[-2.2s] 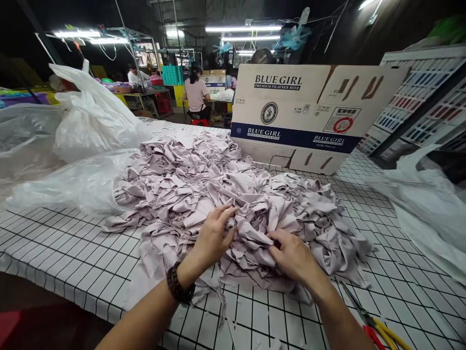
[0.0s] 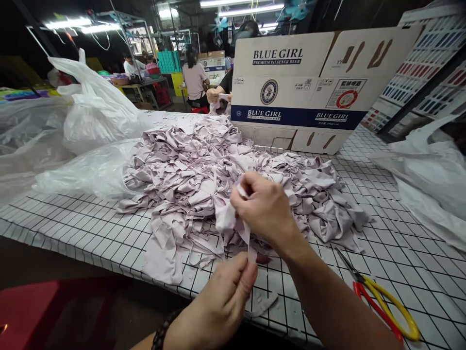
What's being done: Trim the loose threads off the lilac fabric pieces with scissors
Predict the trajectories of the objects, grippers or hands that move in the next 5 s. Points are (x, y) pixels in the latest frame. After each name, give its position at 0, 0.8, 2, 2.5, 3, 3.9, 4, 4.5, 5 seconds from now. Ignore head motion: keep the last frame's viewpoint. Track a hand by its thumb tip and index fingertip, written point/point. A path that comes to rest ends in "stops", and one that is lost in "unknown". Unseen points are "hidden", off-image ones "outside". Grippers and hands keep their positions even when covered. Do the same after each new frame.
red and yellow handled scissors: (369, 291) (369, 291) hidden (300, 270) (290, 274) (291, 279) stops
lilac fabric piece: (234, 216) (245, 228) (245, 226) (241, 226) (239, 227) stops
left hand: (255, 264)/(266, 271) (247, 255)/(255, 270) (255, 244)/(268, 250) (261, 252)/(270, 267) (262, 260)/(271, 277) (262, 262)/(273, 282) (262, 262)/(273, 282) (262, 263)/(272, 286) (260, 262)/(266, 287)
right hand: (229, 193)/(237, 198) (256, 238)/(242, 230) unknown

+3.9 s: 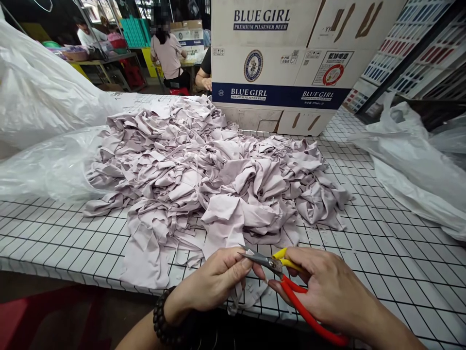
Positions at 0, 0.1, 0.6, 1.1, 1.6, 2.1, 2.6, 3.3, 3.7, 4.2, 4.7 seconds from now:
red and yellow handled scissors: (284, 272) (284, 272) (283, 273) (281, 272) (281, 272) (280, 274) (277, 273) (338, 267) (276, 247) (251, 201) (310, 205)
lilac fabric piece: (225, 225) (225, 225) (225, 225) (225, 224) (225, 223) (225, 225) (224, 224) (224, 226) (224, 246) (201, 261) (250, 233)
left hand: (254, 260)/(266, 277) (254, 260)/(266, 277) (253, 261)/(265, 283) (251, 261)/(259, 284) (250, 262)/(256, 286) (250, 264)/(255, 291) (248, 263)/(254, 288) (253, 261)/(268, 273) (213, 234)/(218, 217) (213, 213)/(205, 213) (211, 256)/(223, 251)
right hand: (279, 275)/(297, 281) (279, 275)/(298, 282) (272, 283)/(290, 285) (273, 275)/(297, 282) (274, 273)/(298, 282) (270, 278)/(291, 283) (268, 274)/(289, 283) (321, 272)/(338, 282) (254, 248)/(260, 244) (221, 213)/(233, 203) (283, 209)/(296, 200)

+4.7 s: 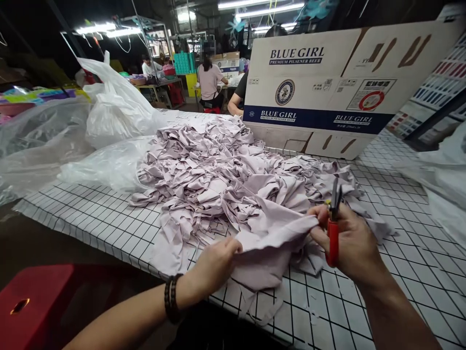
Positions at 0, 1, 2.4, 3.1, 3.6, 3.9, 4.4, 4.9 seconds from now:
red and yellow handled scissors: (333, 224) (361, 280) (357, 250) (320, 270) (328, 283) (321, 282) (318, 284) (317, 289)
lilac fabric piece: (268, 243) (275, 259) (289, 264) (281, 289) (282, 287) (281, 291) stops
left hand: (228, 259)/(239, 257) (254, 216)/(256, 220) (283, 268)/(289, 288) (289, 257)/(291, 282) (286, 258)/(284, 282) (282, 261)/(278, 280) (281, 263)/(278, 283) (284, 263)/(287, 283)
right hand: (304, 225)/(319, 219) (316, 274)/(332, 275) (316, 247)/(332, 245) (285, 263)/(295, 267) (306, 294)/(318, 288) (302, 291)/(314, 286) (298, 288)/(313, 293) (298, 288)/(318, 303)

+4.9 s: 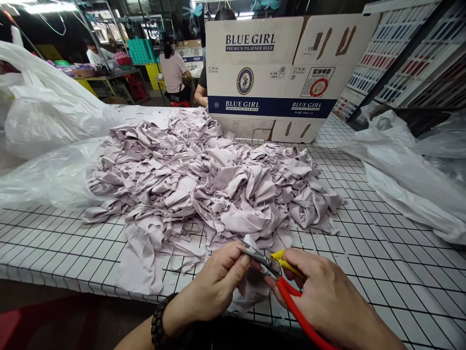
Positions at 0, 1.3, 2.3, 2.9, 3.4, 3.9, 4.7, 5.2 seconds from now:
red and yellow handled scissors: (282, 274) hidden (351, 263) stops
lilac fabric piece: (250, 288) (233, 271) (220, 256) (187, 281) (176, 272) (208, 247) (208, 213) (211, 223)
left hand: (251, 256)/(257, 274) (215, 228)/(219, 247) (187, 224)/(182, 234) (183, 241)/(186, 251) unknown

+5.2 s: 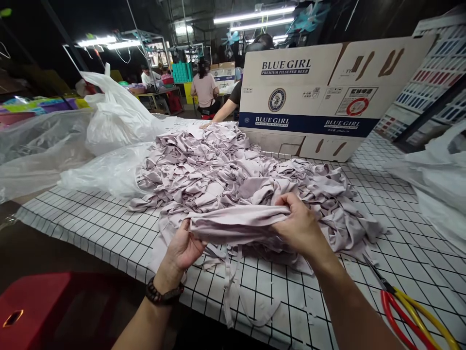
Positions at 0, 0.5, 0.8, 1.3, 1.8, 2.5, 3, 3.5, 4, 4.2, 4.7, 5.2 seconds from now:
lilac fabric piece: (237, 226) (228, 236) (224, 238) (196, 113) hidden hidden hidden hidden hidden hidden hidden hidden
lilac fabric piece: hidden hidden hidden hidden (198, 177) (237, 225) (235, 224) (271, 253) (273, 253) (267, 252) (265, 254) (259, 255)
left hand: (197, 216)/(205, 211) (191, 215)/(208, 218) (221, 232)/(238, 218) unknown
right hand: (270, 217)/(277, 209) (266, 226)/(257, 215) (215, 268)/(223, 265) (204, 89)/(198, 89) (192, 174)/(193, 173) (256, 240)/(252, 227) (242, 208)/(243, 212) (317, 271)/(327, 276) (291, 301)/(293, 302) (276, 282)/(276, 267) (286, 258)/(277, 251) (270, 265)/(262, 265)

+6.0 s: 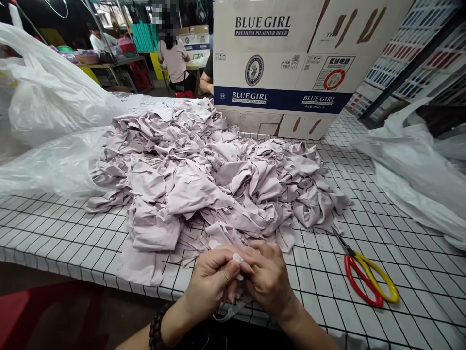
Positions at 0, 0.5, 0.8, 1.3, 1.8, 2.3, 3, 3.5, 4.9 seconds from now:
red and yellow handled scissors: (359, 265) (359, 267) (370, 284) (294, 285) (284, 281) (284, 286) (285, 288) (286, 264) (348, 213)
lilac fabric piece: (229, 245) (245, 248) (242, 249) (235, 247) (231, 244) (232, 245) (232, 247) (234, 255) (259, 246)
left hand: (243, 261)/(250, 274) (254, 260)/(263, 270) (254, 259)/(264, 268) (256, 260)/(261, 276) (252, 264)/(251, 282) (254, 264)/(255, 282) (254, 268)/(261, 283) (265, 297)/(274, 304) (204, 214)/(208, 218)
right hand: (243, 263)/(228, 251) (363, 277)/(372, 277) (372, 291)/(380, 290) (284, 305)/(299, 286) (275, 295)/(294, 284) (280, 298)/(299, 293) (279, 294)/(306, 295) (261, 263)/(273, 260) (293, 222)/(302, 219)

